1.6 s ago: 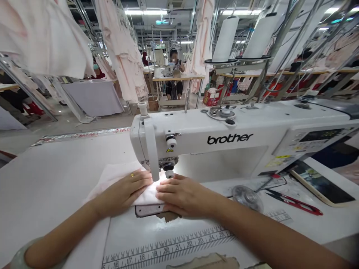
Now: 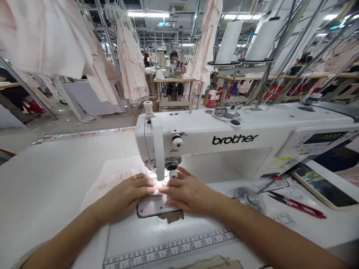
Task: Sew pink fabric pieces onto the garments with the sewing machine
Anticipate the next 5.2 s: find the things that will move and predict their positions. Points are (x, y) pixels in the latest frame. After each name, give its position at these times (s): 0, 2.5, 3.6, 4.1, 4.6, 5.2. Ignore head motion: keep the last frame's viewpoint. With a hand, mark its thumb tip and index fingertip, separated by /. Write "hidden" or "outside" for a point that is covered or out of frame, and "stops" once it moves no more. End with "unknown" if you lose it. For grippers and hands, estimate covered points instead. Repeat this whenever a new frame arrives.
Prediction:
ruffled pink fabric piece: (115, 179) (71, 262) (89, 208) (89, 198) (91, 199) (93, 194)
left hand: (143, 191)/(160, 193) (116, 165)/(118, 157) (148, 208)/(165, 194) (144, 194)/(161, 186) (145, 194)/(161, 185) (147, 191)/(161, 188)
right hand: (166, 203)/(160, 193) outside (165, 201)/(164, 198) (163, 193)/(166, 192) (166, 197)/(163, 194) (166, 194)/(168, 189)

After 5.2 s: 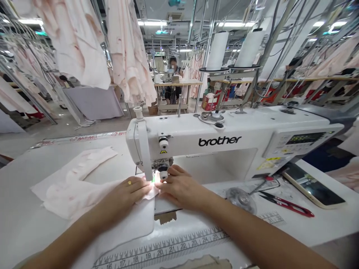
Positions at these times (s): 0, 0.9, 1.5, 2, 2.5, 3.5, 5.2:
ruffled pink fabric piece: (87, 196) (88, 194) (85, 196) (98, 203) (123, 258) (126, 233) (114, 249)
left hand: (140, 192)/(154, 189) (139, 190)/(153, 186) (138, 185)/(151, 181) unknown
right hand: (159, 195)/(160, 190) (157, 201)/(158, 192) (158, 194)/(159, 189) (153, 204)/(151, 194) (144, 248)/(140, 225) (153, 213)/(152, 203) (153, 210)/(145, 204)

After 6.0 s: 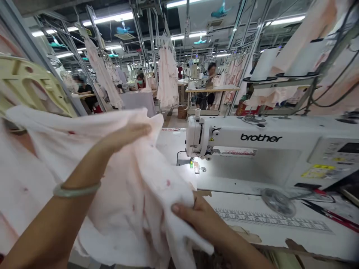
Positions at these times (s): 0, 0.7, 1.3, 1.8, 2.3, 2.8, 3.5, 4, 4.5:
pink patterned garment: (121, 187) (141, 180) (156, 192) (162, 181) (163, 180) (158, 168) stops
left hand: (162, 139)/(161, 135) (152, 129)/(147, 130) (179, 164)/(183, 162) (183, 155)/(178, 160) (189, 166)/(186, 168) (188, 167)/(184, 172) (186, 167)/(184, 169) (187, 167)/(187, 169) (185, 165)/(184, 167)
right hand: (172, 211)/(167, 205) (161, 228)/(153, 196) (200, 196)/(189, 182) (196, 187)/(197, 187) (198, 185)/(200, 188) (196, 182)/(197, 183) (196, 180)/(191, 175) (196, 180)/(194, 178) (198, 176)/(197, 174)

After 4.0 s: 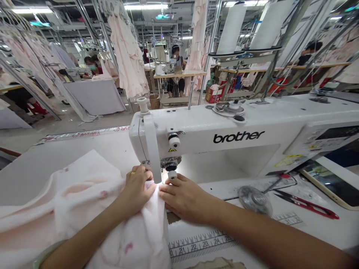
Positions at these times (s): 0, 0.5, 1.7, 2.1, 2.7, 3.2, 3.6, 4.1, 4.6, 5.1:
ruffled pink fabric piece: hidden hidden hidden hidden hidden hidden (153, 257) (156, 246) (156, 256) (155, 254)
pink patterned garment: (93, 205) (93, 204) (96, 219) (86, 219) (86, 215) (86, 214) (75, 213) (70, 199) (80, 212) (78, 210)
left hand: (151, 182)/(151, 185) (149, 180)/(146, 184) (77, 219)/(88, 200) (115, 258)/(133, 240) (137, 230)/(144, 215) (147, 232)/(163, 212) (149, 205)/(160, 201) (120, 209)/(124, 203) (150, 196)/(147, 190) (141, 201)/(152, 196)
right hand: (162, 203)/(160, 198) (164, 195)/(163, 192) outside/(164, 268) outside/(164, 268) (166, 236)/(167, 236) (165, 241)/(171, 241) (165, 217)/(167, 220) (159, 210)/(160, 196) (166, 213)/(150, 216) (155, 221)/(156, 212)

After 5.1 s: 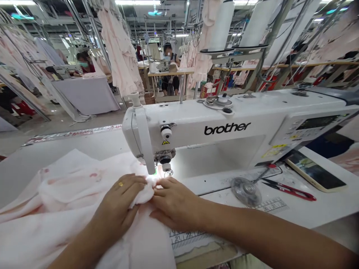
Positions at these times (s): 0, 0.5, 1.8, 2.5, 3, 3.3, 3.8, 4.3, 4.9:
ruffled pink fabric piece: (150, 239) (152, 240) (153, 238) (153, 236) (153, 239) (155, 241) (154, 239) (155, 239) (158, 233)
pink patterned garment: (73, 205) (80, 200) (76, 204) (73, 207) (75, 209) (77, 205) (83, 199) (90, 196) (77, 203)
left hand: (137, 195)/(148, 189) (144, 199)/(137, 207) (145, 198)/(157, 197) (140, 184)/(136, 190) (140, 187)/(141, 192) (140, 188)/(141, 196) (144, 197)/(156, 199) (149, 196)/(148, 206) (140, 194)/(158, 189)
right hand: (152, 213)/(152, 205) (160, 199)/(162, 196) (161, 200)/(170, 199) (162, 193)/(160, 193) (162, 191)/(155, 190) (163, 206)/(160, 201) (163, 203)/(167, 205) (165, 206)/(170, 207) (162, 191)/(164, 187)

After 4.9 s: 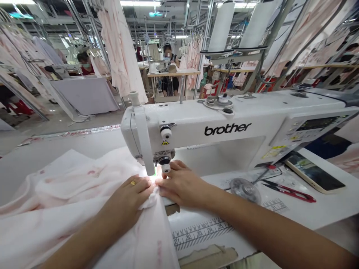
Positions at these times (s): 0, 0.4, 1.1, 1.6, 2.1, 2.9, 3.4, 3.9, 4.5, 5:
ruffled pink fabric piece: (156, 235) (155, 233) (154, 249) outside outside outside hidden hidden hidden hidden
pink patterned garment: (73, 205) (71, 202) (41, 226) (24, 206) outside outside outside (27, 255) (56, 223) (75, 202)
left hand: (138, 195)/(156, 190) (135, 190)/(155, 182) (123, 239)/(127, 204) (116, 189)/(127, 173) outside/(44, 243) outside unknown
right hand: (160, 192)/(162, 188) (160, 191)/(159, 180) outside outside outside outside outside outside outside (165, 261)/(159, 263)

